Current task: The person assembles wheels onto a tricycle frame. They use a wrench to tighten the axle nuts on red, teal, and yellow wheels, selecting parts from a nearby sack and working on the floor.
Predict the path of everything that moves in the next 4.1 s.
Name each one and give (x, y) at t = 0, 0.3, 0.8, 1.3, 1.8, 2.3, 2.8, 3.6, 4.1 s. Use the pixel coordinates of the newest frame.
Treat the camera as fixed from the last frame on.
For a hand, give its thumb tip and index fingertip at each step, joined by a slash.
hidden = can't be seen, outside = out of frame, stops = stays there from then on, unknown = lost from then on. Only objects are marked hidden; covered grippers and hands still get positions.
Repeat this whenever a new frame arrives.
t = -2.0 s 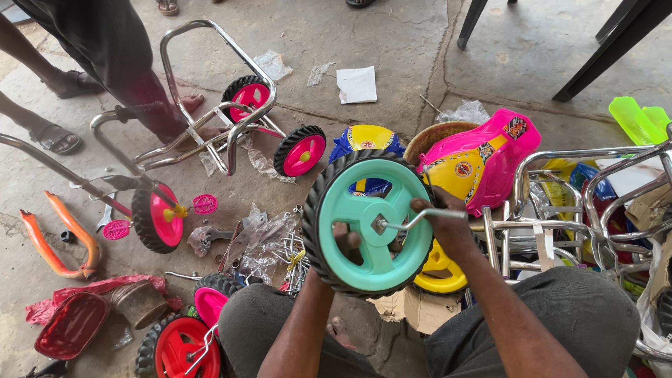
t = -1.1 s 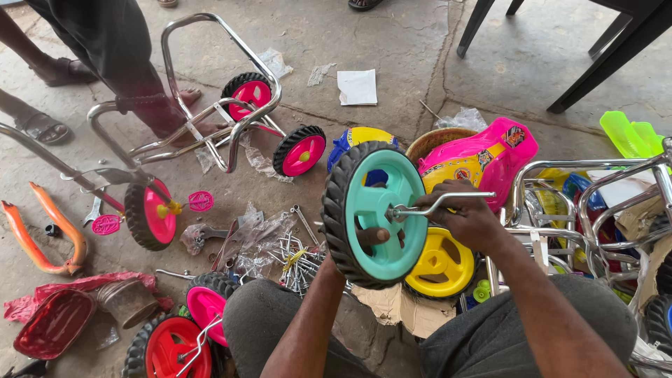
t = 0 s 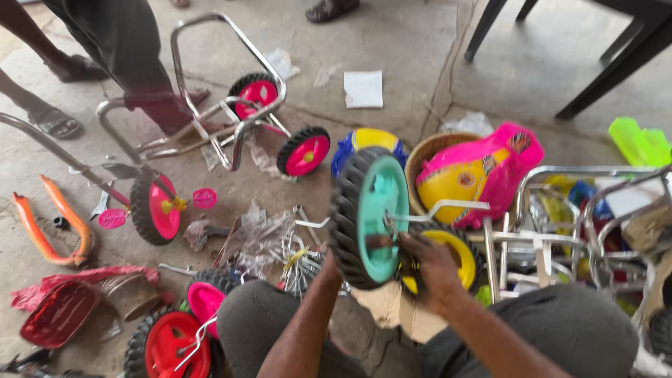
large open-ended wrench: (400, 239) (402, 223) (411, 242) (391, 236) (396, 229) (390, 232) (404, 238) (397, 237) (402, 209)
right hand: (407, 239)/(400, 241) (412, 227)/(412, 230) (417, 245)/(421, 231) (396, 234)/(394, 236) (406, 238)/(407, 226) (396, 242)/(392, 248) (411, 243)/(413, 232) (402, 234)/(401, 231) (407, 206)/(405, 214)

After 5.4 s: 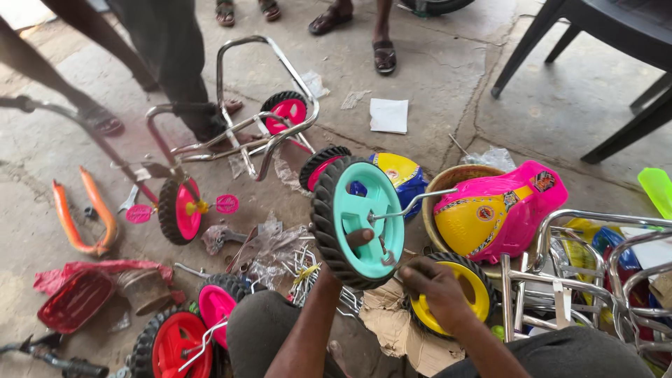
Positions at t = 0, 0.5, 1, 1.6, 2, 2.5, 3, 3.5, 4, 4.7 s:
teal wheel with crank axle: hidden hidden hidden hidden (383, 257) (377, 255) (371, 251) (379, 244) (376, 228) (329, 196)
large open-ended wrench: (394, 265) (417, 261) (415, 267) (419, 263) (419, 263) (404, 263) (437, 248) (459, 235) (440, 212) (406, 180)
right hand: (404, 272)/(399, 277) (432, 267)/(429, 259) (428, 271)/(427, 267) (429, 263)/(422, 265) (429, 264)/(429, 258) (414, 263)/(408, 257) (464, 241)/(445, 248) (449, 231)/(435, 235) (423, 231)/(422, 221) (380, 195)/(374, 194)

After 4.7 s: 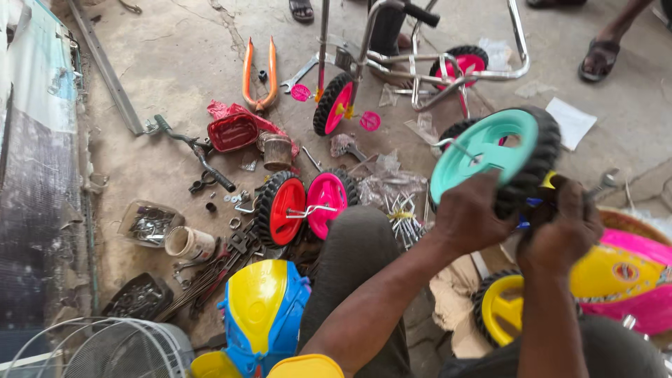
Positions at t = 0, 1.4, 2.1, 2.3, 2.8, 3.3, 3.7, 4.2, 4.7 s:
teal wheel with crank axle: (494, 163) (382, 170) stops
large open-ended wrench: (596, 190) (488, 237) stops
yellow wheel with black tyre: (511, 308) (523, 311) (534, 309) (561, 292) (536, 240) (515, 279) (483, 283) (469, 282) (489, 268)
bent metal crank axle: hidden hidden hidden hidden hidden hidden hidden (428, 261) (482, 248)
left hand: (517, 205)/(497, 164) (498, 171)/(493, 138) (504, 289)/(498, 274) (532, 322)/(546, 273) (518, 252)/(512, 227) (477, 308)/(479, 301) (459, 336)/(481, 322) (456, 340)/(478, 332) (479, 303)/(492, 292)
right hand: (573, 185)/(563, 181) (489, 313)/(483, 305) (526, 296)/(561, 286) (546, 280)/(584, 275) (551, 253)/(552, 248) (432, 249)/(431, 244) (433, 238)/(437, 232) (436, 274)/(433, 265) (510, 266)/(512, 268)

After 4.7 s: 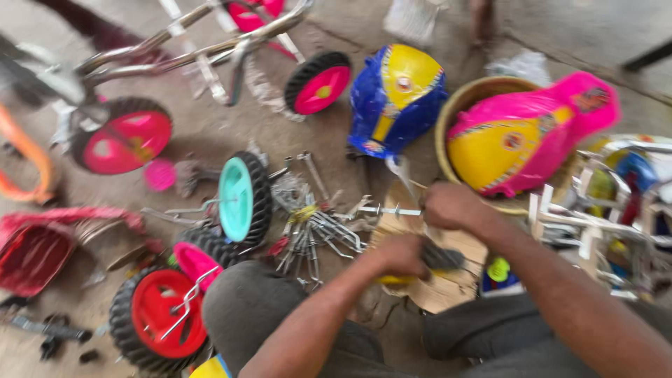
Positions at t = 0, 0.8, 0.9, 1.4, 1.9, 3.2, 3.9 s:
yellow wheel with black tyre: (415, 262) (421, 259) (421, 259) (421, 259) (389, 227) (409, 182) (409, 182)
bent metal crank axle: (397, 211) (443, 194) (447, 213) (460, 196) (377, 167) (301, 174) (314, 190)
tied bundle of metal crank axles: (306, 217) (306, 217) (306, 217) (306, 217) (306, 217) (330, 218) (335, 218)
bent metal crank axle: hidden hidden hidden hidden hidden (391, 264) (372, 232)
left hand: (425, 280)/(428, 254) (441, 218)/(445, 216) (445, 227)/(446, 218) (446, 227)/(443, 225) (388, 178)/(378, 176) (311, 191)/(295, 179) (311, 204)/(311, 194)
right hand: (429, 214)/(431, 213) (459, 237)/(457, 230) (471, 219)/(466, 214) (447, 210)/(437, 214) (378, 235)/(385, 216) (361, 235)/(360, 228) (380, 234)/(373, 217)

